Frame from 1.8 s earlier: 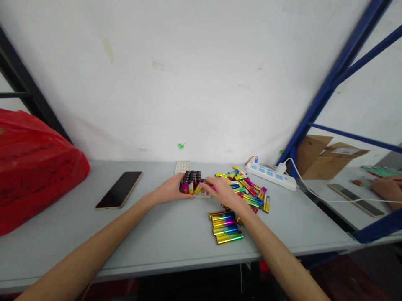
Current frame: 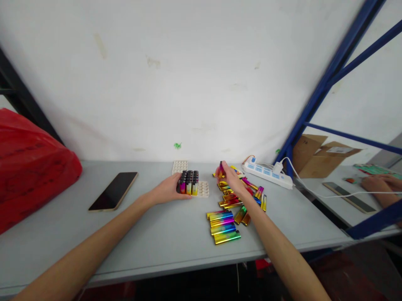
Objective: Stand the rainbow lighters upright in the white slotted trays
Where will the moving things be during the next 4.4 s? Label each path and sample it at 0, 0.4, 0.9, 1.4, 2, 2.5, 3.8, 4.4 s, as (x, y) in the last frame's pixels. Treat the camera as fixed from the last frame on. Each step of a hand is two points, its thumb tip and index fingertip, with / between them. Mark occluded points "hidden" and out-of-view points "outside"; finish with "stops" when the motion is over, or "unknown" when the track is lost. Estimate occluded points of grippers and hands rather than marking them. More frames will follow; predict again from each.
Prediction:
magenta and gold rainbow lighter: (222, 170) (219, 171) (213, 175) (216, 177) (209, 179) (203, 180) stops
blue and gold rainbow lighter: hidden hidden hidden hidden hidden hidden (219, 166) (215, 175)
right hand: (222, 162)/(216, 175) (219, 160)/(219, 177) (210, 167)/(214, 179) (208, 173)/(215, 183) (205, 174)/(209, 183) (201, 181)/(203, 181) (222, 164)/(221, 166) (218, 163)/(211, 167)

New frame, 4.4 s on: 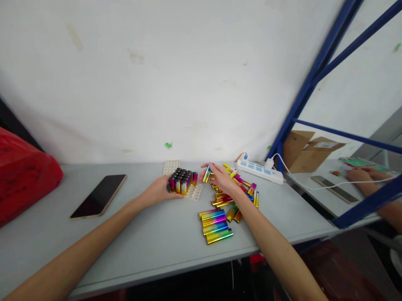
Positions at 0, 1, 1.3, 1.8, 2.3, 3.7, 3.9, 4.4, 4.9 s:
blue and gold rainbow lighter: (207, 175) (213, 168) (200, 183) (195, 179) (194, 180) (194, 180) (195, 180) (195, 180) hidden
rainbow lighter: hidden hidden hidden hidden (227, 168) (205, 173) (204, 169) (205, 174) (198, 184)
right hand: (209, 162)/(203, 167) (207, 165)/(210, 174) (196, 175)/(203, 183) (192, 182)/(197, 182) (228, 165)/(227, 162) (204, 166)/(202, 173) (200, 168)/(199, 173) (200, 171)/(207, 183) (195, 177)/(198, 182)

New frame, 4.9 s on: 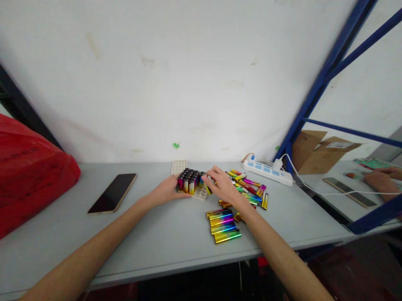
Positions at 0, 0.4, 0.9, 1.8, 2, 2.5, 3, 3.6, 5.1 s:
rainbow lighter: hidden hidden hidden (232, 164) (225, 164) (220, 167) (215, 173) (207, 184) (199, 184)
right hand: (203, 176)/(206, 182) (200, 184)/(204, 186) (223, 170)/(221, 172) (229, 166)/(230, 161) (224, 166)/(227, 162) (217, 164)/(215, 168) (211, 171)/(218, 182) (203, 177)/(209, 185) (223, 172)/(221, 170)

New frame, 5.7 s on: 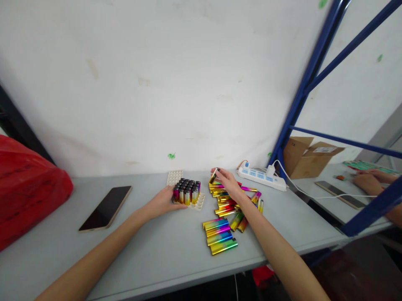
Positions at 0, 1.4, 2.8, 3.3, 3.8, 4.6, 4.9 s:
rainbow lighter: (214, 176) (207, 179) (195, 195) (195, 195) (189, 202) stops
green and gold rainbow lighter: hidden hidden (233, 183) (218, 183) (214, 178) (211, 184) (209, 186)
right hand: (216, 172)/(212, 171) (207, 177)/(204, 184) (199, 189)/(208, 195) (217, 185)/(214, 183) (212, 173)/(211, 179) (210, 175)/(212, 189) unknown

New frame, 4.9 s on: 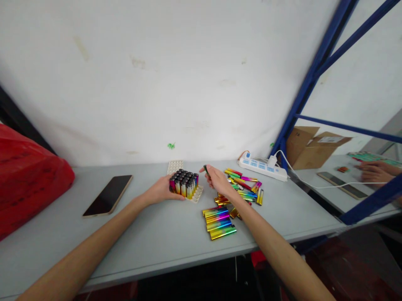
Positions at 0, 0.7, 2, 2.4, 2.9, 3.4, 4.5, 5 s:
green and gold rainbow lighter: (209, 175) (204, 180) (201, 183) (199, 181) (199, 181) (200, 180) hidden hidden
green and gold rainbow lighter: hidden hidden hidden hidden (216, 166) (209, 168) (206, 175) (201, 179)
bunch of rainbow lighters: (219, 222) (219, 222) (211, 220) (210, 195) (205, 196) stops

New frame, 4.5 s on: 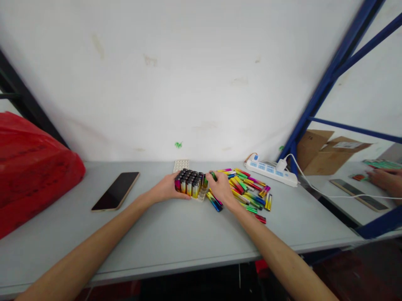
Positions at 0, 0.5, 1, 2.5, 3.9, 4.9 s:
green and gold rainbow lighter: (213, 176) (207, 179) (204, 184) (205, 182) (205, 183) hidden
rainbow lighter: hidden hidden hidden (225, 165) (214, 173) (205, 183)
right hand: (206, 173)/(213, 183) (205, 172)/(208, 179) (202, 185)/(209, 188) (226, 164)/(223, 164) (214, 163)/(210, 179) (202, 183)/(208, 182)

